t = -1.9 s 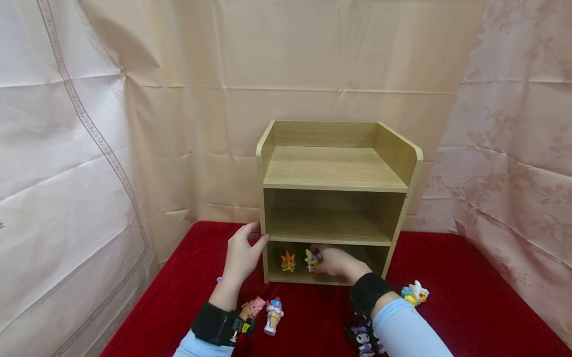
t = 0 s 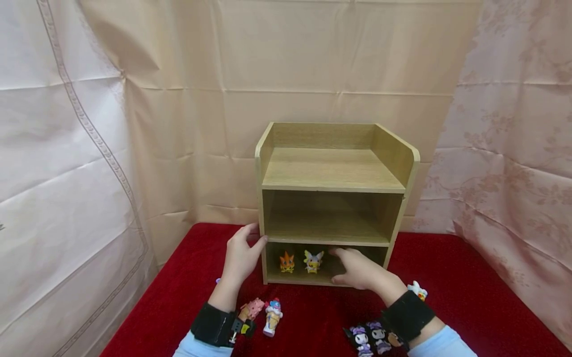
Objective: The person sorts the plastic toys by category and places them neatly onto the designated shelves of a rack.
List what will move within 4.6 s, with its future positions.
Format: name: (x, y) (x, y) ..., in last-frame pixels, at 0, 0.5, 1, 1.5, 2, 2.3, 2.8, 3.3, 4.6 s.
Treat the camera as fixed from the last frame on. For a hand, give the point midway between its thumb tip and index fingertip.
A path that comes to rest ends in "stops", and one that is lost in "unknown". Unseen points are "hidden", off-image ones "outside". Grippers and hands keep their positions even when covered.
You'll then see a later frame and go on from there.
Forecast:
right hand: (331, 265) (343, 268) (365, 262) (390, 259) (411, 255) (415, 260) (417, 269) (420, 278) (415, 294)

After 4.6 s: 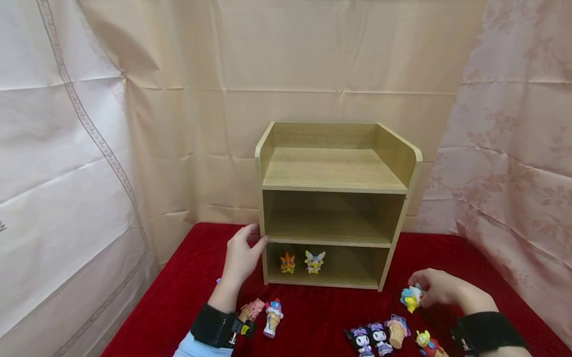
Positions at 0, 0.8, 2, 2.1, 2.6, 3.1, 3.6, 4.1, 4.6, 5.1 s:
yellow Pikachu figure in white and blue hood: (412, 297) (412, 297) (413, 297) (413, 297) (413, 294) (415, 290) (416, 285) (413, 282) (406, 281) (396, 283)
right hand: (417, 295) (417, 299) (416, 297) (416, 297) (415, 294) (414, 287) (415, 281) (411, 280) (403, 279) (394, 280)

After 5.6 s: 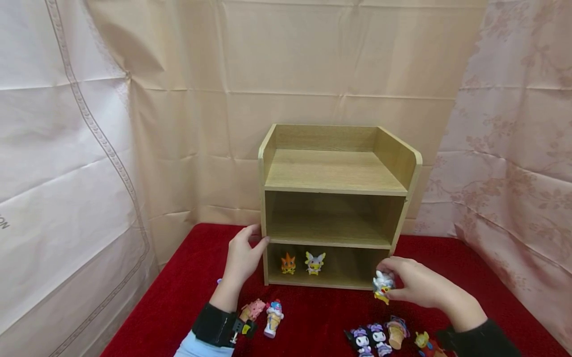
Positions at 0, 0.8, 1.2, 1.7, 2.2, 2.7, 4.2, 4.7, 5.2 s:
yellow Pikachu figure in white and blue hood: (383, 286) (369, 279) (361, 278) (352, 274) (348, 268) stops
right hand: (382, 284) (367, 279) (359, 277) (351, 272) (347, 266) (344, 263) (345, 266) (344, 263) (349, 263)

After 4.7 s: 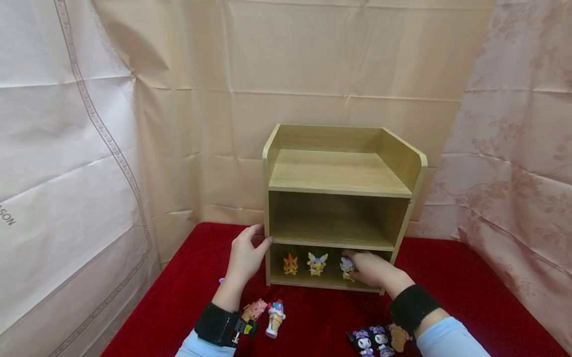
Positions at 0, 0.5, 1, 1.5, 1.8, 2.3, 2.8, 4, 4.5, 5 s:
right hand: (346, 264) (351, 264) (362, 270) (368, 270) (378, 269) (392, 287) (401, 309) (423, 343) (424, 345) (420, 331)

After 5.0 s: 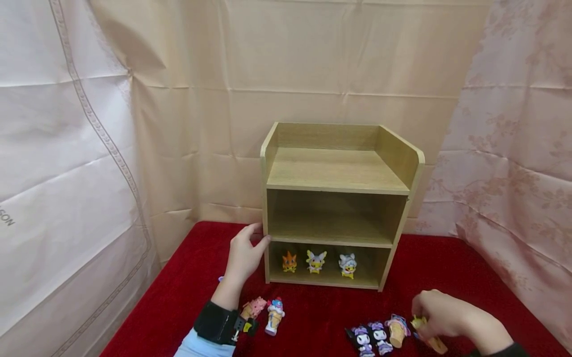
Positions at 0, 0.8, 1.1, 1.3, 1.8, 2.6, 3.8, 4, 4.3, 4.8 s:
green alien ice-cream cone toy: (427, 333) (405, 297) (398, 290) (391, 283) (376, 264) (354, 239) (322, 213) (318, 212) (309, 213) (300, 213)
right hand: (418, 327) (399, 293) (393, 287) (387, 281) (376, 261) (356, 235) (324, 209) (319, 207) (310, 207) (301, 207)

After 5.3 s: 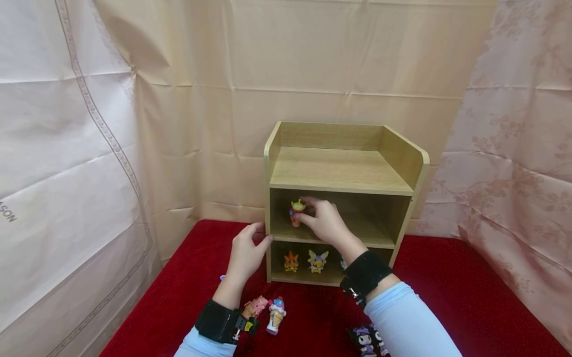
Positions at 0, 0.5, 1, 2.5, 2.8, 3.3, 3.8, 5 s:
right hand: (298, 207) (295, 208) (293, 209) (298, 210) (307, 212) (321, 220) (340, 231) (364, 261)

